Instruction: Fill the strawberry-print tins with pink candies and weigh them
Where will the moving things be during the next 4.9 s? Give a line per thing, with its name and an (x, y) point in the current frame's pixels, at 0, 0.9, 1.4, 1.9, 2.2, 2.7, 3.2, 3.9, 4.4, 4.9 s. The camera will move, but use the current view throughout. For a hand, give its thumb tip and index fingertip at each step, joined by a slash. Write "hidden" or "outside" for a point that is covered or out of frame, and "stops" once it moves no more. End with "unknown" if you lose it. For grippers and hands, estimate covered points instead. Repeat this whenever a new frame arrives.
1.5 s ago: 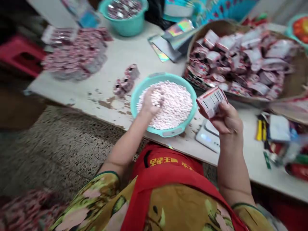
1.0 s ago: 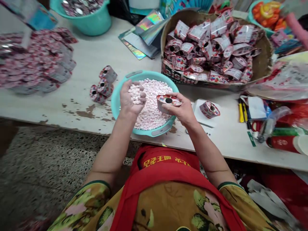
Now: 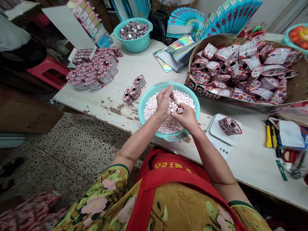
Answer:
strawberry-print tin: (178, 110) (179, 110) (235, 130) (260, 157) stops
strawberry-print tin: (230, 126) (230, 126) (230, 126) (230, 126) (235, 126) (184, 109) (190, 111) (228, 130) stops
left hand: (174, 80)/(173, 92) (179, 77)/(178, 93) (170, 101)/(166, 105) (173, 107)/(174, 108) (176, 112)/(177, 105) (175, 91)/(185, 96) (178, 98)/(179, 100) (174, 109)/(173, 106) (173, 122)/(171, 121) unknown
right hand: (172, 113)/(173, 107) (171, 112)/(173, 106) (228, 132)/(232, 123) (255, 150)/(278, 153) (226, 127)/(234, 128) (184, 105)/(185, 106) (188, 118)/(192, 108) (237, 132)/(246, 129) (265, 147)/(268, 148) (263, 148)/(264, 149)

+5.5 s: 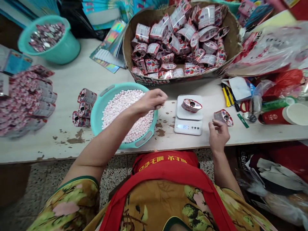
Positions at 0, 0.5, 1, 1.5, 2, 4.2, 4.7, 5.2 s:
strawberry-print tin: (223, 118) (223, 118) (223, 118) (223, 118) (223, 118) (196, 104) (77, 64) (95, 85)
strawberry-print tin: (192, 105) (192, 105) (192, 105) (192, 105) (174, 76) (85, 95) stops
strawberry-print tin: hidden hidden hidden hidden hidden (218, 111) (208, 110) (183, 101)
left hand: (168, 101)/(166, 100) (199, 105)/(196, 104) (174, 94)/(174, 90) (183, 96)/(181, 100) (167, 84)/(166, 79) (189, 104)/(190, 104) (92, 68)/(91, 72) (101, 81)/(98, 86)
right hand: (210, 123)/(213, 122) (207, 131)/(208, 130) (206, 131)/(208, 130) (207, 130)/(208, 130) (215, 123)/(239, 116) (216, 112)/(222, 105) (202, 114)/(208, 104) (182, 107)/(188, 98)

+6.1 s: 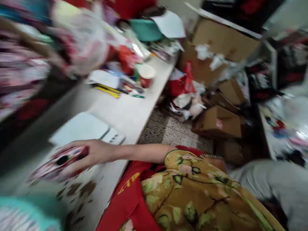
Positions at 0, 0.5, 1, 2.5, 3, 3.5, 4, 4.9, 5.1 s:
strawberry-print tin: (59, 164) (74, 153) outside outside outside outside (57, 135) (47, 146) (63, 132)
right hand: (62, 175)/(60, 158) (78, 165)/(69, 150) outside outside outside outside (53, 141)/(59, 125) (49, 154)/(48, 139) (66, 134)/(66, 123)

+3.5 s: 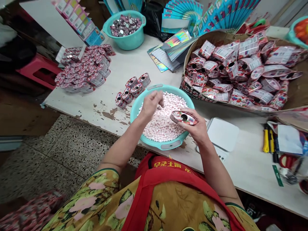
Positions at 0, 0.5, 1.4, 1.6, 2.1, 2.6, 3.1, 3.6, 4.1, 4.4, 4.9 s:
strawberry-print tin: (183, 119) (227, 132) (221, 131) (227, 133) stops
strawberry-print tin: hidden hidden hidden hidden (235, 97) (240, 103) (191, 117) (171, 112) (171, 113) (173, 113) (175, 115)
left hand: (164, 94)/(163, 102) (170, 117)/(166, 117) (165, 115)/(163, 110) (168, 121)/(163, 116) (161, 107)/(162, 110) (152, 101)/(154, 104) (156, 97)/(155, 103) (161, 84)/(163, 95) (167, 84)/(163, 96) (173, 85)/(167, 95) (176, 83)/(172, 96)
right hand: (177, 123)/(181, 112) (222, 130)/(229, 126) (215, 131)/(221, 126) (225, 133)/(232, 129) (242, 86)/(241, 99) (233, 110)/(242, 95) (182, 119)/(188, 109) (164, 117)/(165, 108) (164, 117)/(166, 109) (166, 116)/(168, 109) (167, 118)/(169, 111)

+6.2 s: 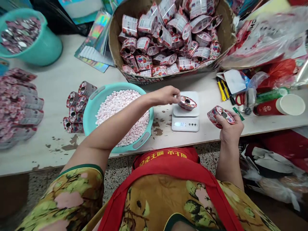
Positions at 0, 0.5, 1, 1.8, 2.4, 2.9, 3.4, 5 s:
strawberry-print tin: (187, 103) (187, 103) (187, 103) (188, 103) (86, 65) (86, 76) (85, 88) (85, 88)
strawberry-print tin: (221, 117) (221, 117) (223, 116) (220, 118) (189, 101) stops
strawberry-print tin: hidden hidden hidden hidden hidden (162, 56) (184, 35) (234, 112)
left hand: (177, 105)/(179, 101) (186, 101)/(190, 102) (178, 90)/(177, 85) (182, 103)/(181, 101) (92, 72)/(93, 75) unknown
right hand: (216, 115)/(224, 111) (217, 115)/(224, 111) (217, 115)/(226, 111) (215, 115)/(223, 112) (185, 100)/(192, 91) (169, 55)/(171, 55) (188, 47)/(189, 40) (229, 114)/(234, 109)

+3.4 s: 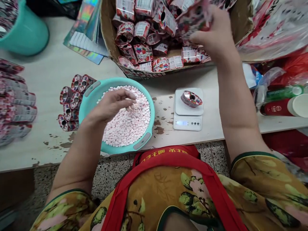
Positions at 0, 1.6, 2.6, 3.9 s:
strawberry-print tin: (193, 21) (243, 114) (237, 113) (231, 115)
left hand: (138, 102)/(136, 99) (171, 87)/(172, 89) (127, 111)/(123, 109) (171, 90)/(173, 91)
right hand: (197, 36)/(198, 27) (237, 116)/(243, 110) (233, 115)/(239, 111) (229, 116)/(233, 111)

